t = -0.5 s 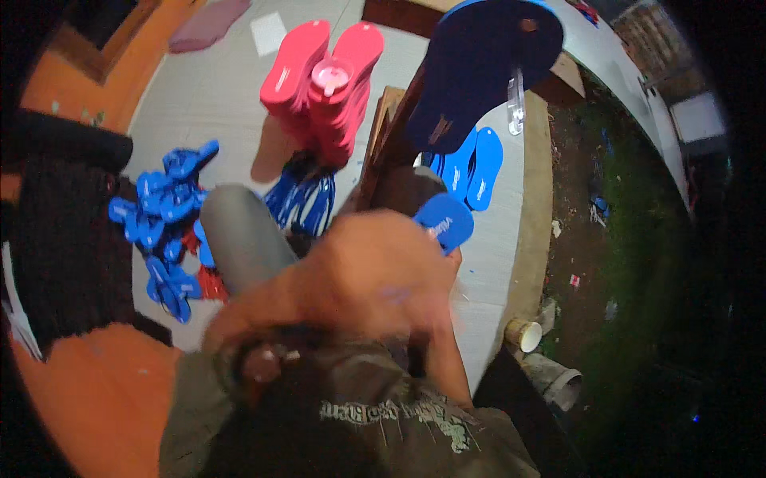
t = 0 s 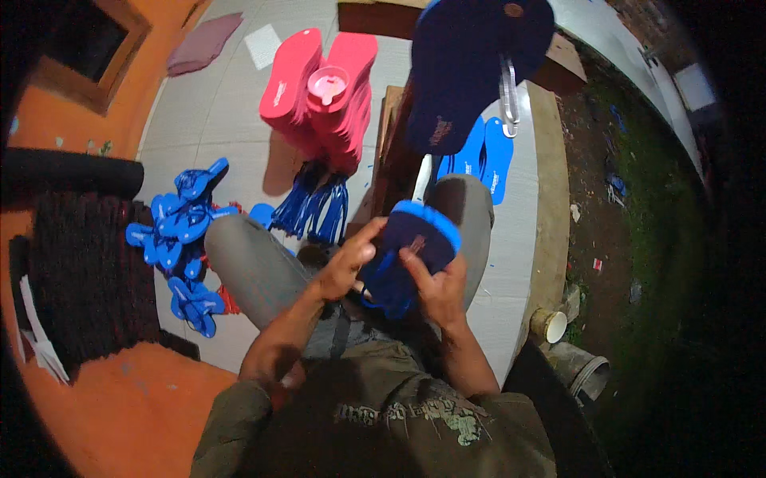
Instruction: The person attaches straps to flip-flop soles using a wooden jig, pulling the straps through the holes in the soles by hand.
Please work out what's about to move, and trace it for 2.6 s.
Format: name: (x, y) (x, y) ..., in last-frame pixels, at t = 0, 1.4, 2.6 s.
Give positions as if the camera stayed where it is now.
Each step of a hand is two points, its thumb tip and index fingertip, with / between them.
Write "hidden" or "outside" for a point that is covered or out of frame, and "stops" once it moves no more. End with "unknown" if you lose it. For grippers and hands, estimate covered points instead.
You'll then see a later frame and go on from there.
blue flip-flop with blue strap: (403, 259) (418, 269) (364, 238)
left hand: (382, 250)/(394, 221) (435, 256)/(426, 222) (349, 223)/(336, 216)
right hand: (404, 250)/(410, 232) (437, 258)/(446, 242) (389, 257)/(397, 245)

